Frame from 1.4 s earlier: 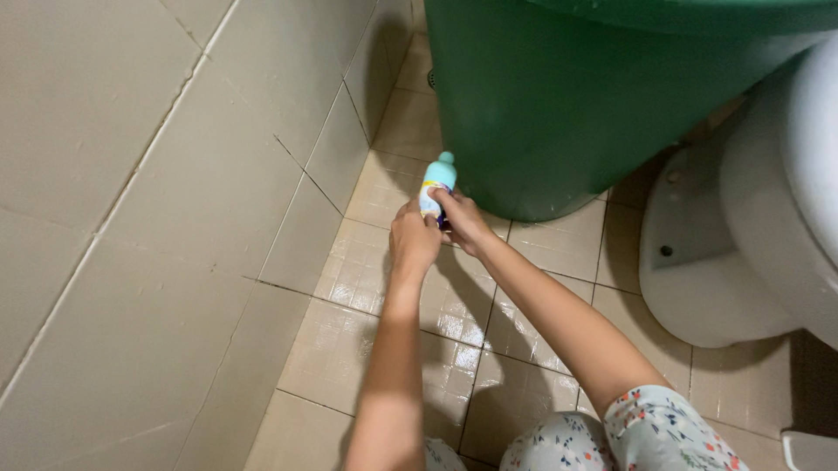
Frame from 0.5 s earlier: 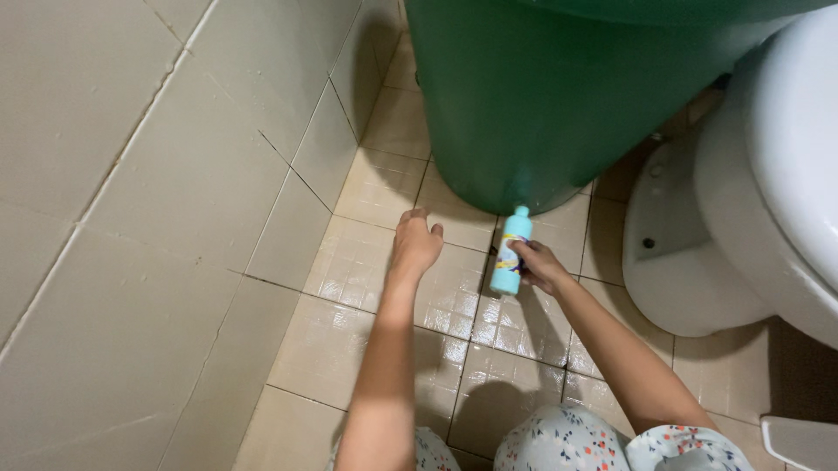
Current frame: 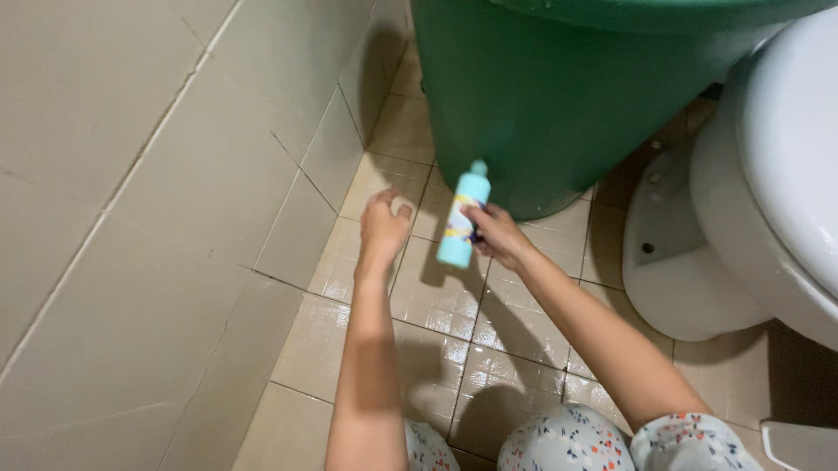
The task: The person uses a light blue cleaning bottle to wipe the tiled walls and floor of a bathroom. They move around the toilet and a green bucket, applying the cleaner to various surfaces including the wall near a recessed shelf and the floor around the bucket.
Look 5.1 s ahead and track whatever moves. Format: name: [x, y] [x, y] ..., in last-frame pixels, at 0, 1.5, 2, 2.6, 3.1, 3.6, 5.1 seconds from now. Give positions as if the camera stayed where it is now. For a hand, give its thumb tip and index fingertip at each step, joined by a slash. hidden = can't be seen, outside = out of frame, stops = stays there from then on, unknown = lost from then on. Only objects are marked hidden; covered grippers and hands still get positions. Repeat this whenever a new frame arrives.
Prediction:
light blue cleaner bottle: [463, 217] [411, 142] [425, 159] [407, 147] [427, 145] [434, 140] [402, 164]
large green bucket: [563, 85] [590, 72] [589, 68] [588, 63] [575, 64] [532, 117] [532, 117]
left hand: [406, 205]/[397, 188] [427, 171]/[394, 140] [435, 184]/[402, 152] [424, 174]/[392, 145] [438, 172]/[410, 139] [449, 172]/[414, 131] [401, 166]/[381, 152]
right hand: [465, 209]/[469, 210] outside unknown

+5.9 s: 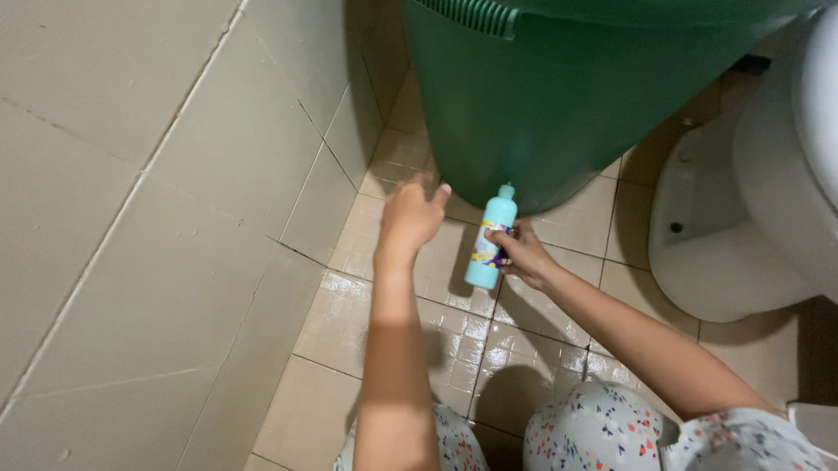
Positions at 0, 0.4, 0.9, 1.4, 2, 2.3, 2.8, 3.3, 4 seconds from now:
light blue cleaner bottle: [492, 241] [457, 233] [428, 204] [465, 248] [476, 205] [435, 152] [405, 142] [408, 144] [444, 176]
large green bucket: [563, 79] [563, 79] [563, 79] [563, 79] [563, 79] [563, 79] [563, 79] [594, 50] [597, 68]
left hand: [445, 190]/[428, 180] [449, 242]/[444, 236] [438, 237]/[417, 214] [452, 246]/[448, 235] [467, 191]/[463, 173] [424, 145]/[423, 126] [401, 129]/[397, 120] [406, 134]/[399, 122] [446, 165]/[443, 146]
right hand: [489, 233]/[504, 225] [449, 226]/[458, 221] [421, 207]/[428, 203] [469, 236]/[473, 238] [483, 202]/[490, 189] [440, 150]/[442, 130] [491, 22]/[467, 12] [509, 7]/[484, 19] [809, 34]/[718, 26]

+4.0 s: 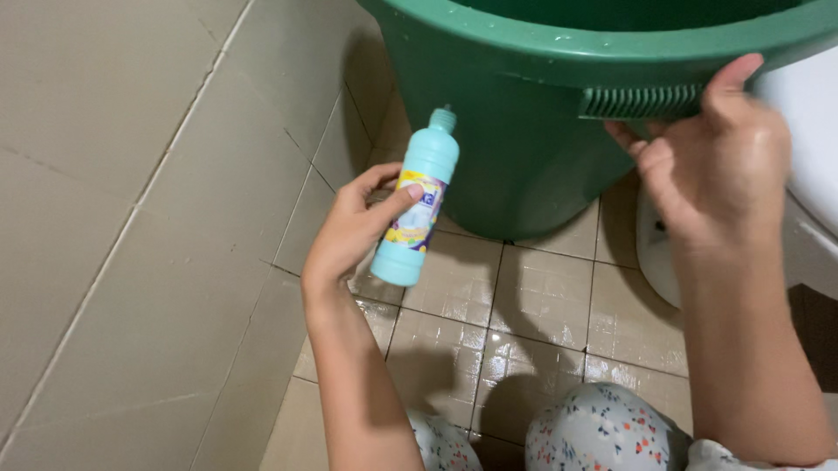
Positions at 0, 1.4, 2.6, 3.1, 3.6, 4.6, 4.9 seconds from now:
light blue cleaner bottle: [418, 200] [461, 184] [508, 248] [513, 255] [462, 257] [489, 271] [469, 261]
left hand: [418, 190]/[415, 171] [470, 157]/[440, 151] [519, 233]/[493, 225] [517, 241]/[492, 236] [440, 246]/[436, 247] [472, 272]/[462, 268] [468, 268]/[457, 265]
right hand: [733, 52]/[656, 48] [827, 12]/[745, 3] [657, 187]/[652, 180] [527, 255]/[529, 235] [457, 266]/[467, 241] [482, 275]/[495, 259] [464, 269]/[479, 242]

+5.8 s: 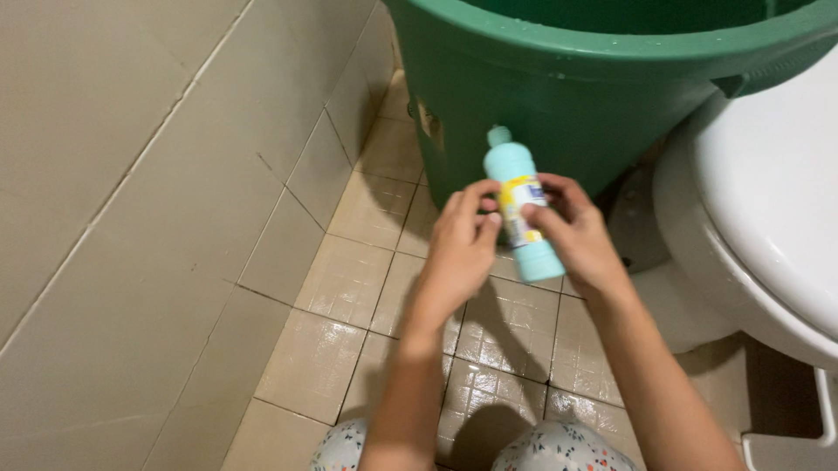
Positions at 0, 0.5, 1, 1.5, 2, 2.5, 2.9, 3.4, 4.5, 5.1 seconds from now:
light blue cleaner bottle: [521, 207] [423, 168] [416, 154] outside [363, 36] outside hidden hidden hidden hidden
large green bucket: [563, 85] [563, 85] outside outside outside outside stops
left hand: [497, 213]/[497, 185] [421, 165]/[401, 155] [454, 22]/[448, 26] outside [526, 99]/[531, 116] outside outside [270, 6]/[283, 63] unknown
right hand: [525, 210]/[532, 180] [426, 186]/[438, 142] [414, 183]/[432, 147] [371, 15]/outside [359, 86]/[377, 3] outside unknown

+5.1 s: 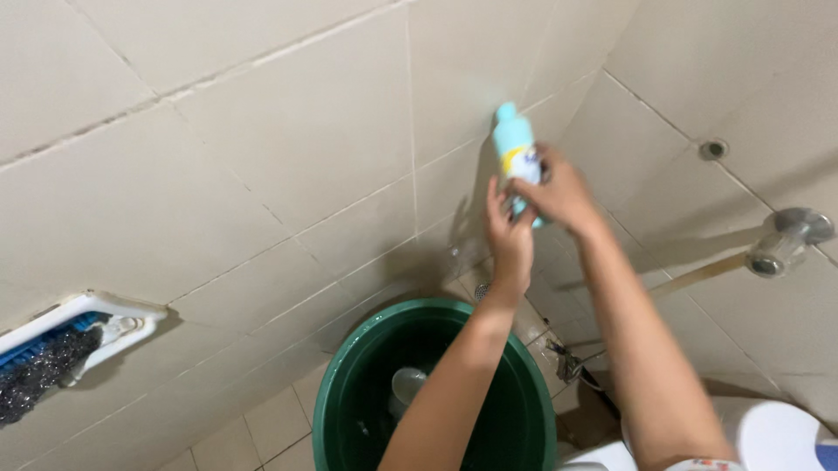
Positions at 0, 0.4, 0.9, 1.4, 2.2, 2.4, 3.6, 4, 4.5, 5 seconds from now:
light blue cleaner bottle: [520, 161] [481, 198] [570, 170] [522, 205] [547, 182] [633, 113] [611, 240] [627, 219] outside [741, 213]
left hand: [534, 203]/[496, 176] [513, 224]/[480, 213] [571, 241]/[554, 203] [523, 252]/[506, 228] [524, 243]/[514, 215] [569, 218]/[564, 178] [597, 276]/[600, 245] [611, 260]/[607, 229] [816, 175]/outside [694, 269]/[707, 233]
right hand: [515, 182]/[537, 143] [489, 219]/[486, 177] [569, 184]/[588, 157] [526, 222]/[536, 194] [537, 195]/[560, 176] [621, 123]/[648, 111] [600, 241]/[625, 235] [615, 221]/[642, 217] outside [723, 216]/[755, 218]

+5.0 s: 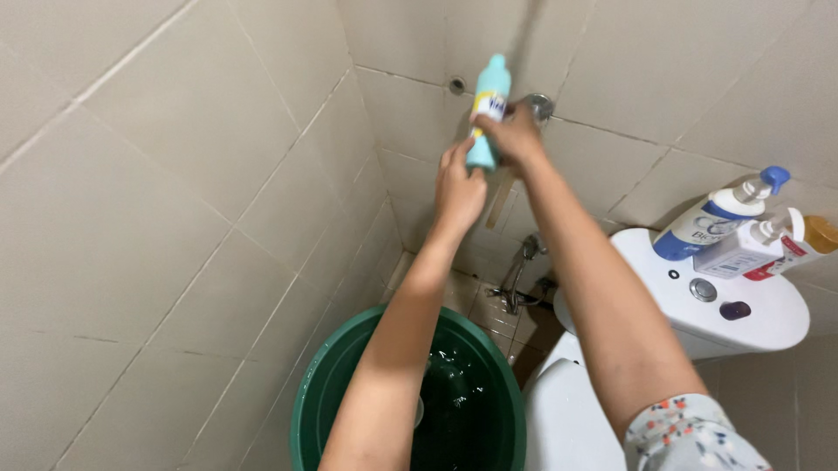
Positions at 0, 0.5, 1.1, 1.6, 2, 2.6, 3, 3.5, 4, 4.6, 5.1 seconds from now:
light blue cleaner bottle: [490, 113] [469, 217] [486, 273] [493, 285] [485, 308] [517, 310] [548, 231] [680, 54] [568, 227] [454, 260] [514, 42]
large green bucket: [412, 399] [412, 399] [403, 399] [404, 408] [378, 451] [325, 453] stops
left hand: [475, 172]/[470, 140] [464, 303]/[466, 284] [492, 343]/[479, 339] [502, 363]/[492, 363] [500, 433]/[484, 425] [492, 382]/[489, 383] [537, 261]/[532, 225] [634, 123]/[644, 77] [554, 266]/[552, 240] [452, 269]/[443, 275] [486, 80]/[484, 70]
right hand: [476, 122]/[505, 110] [461, 229]/[483, 209] [477, 284]/[498, 264] [484, 297]/[508, 278] [477, 320]/[500, 300] [505, 322]/[531, 303] [536, 238]/[561, 218] [660, 73]/[695, 43] [556, 234]/[580, 220] [451, 271]/[465, 242] [499, 58]/[534, 36]

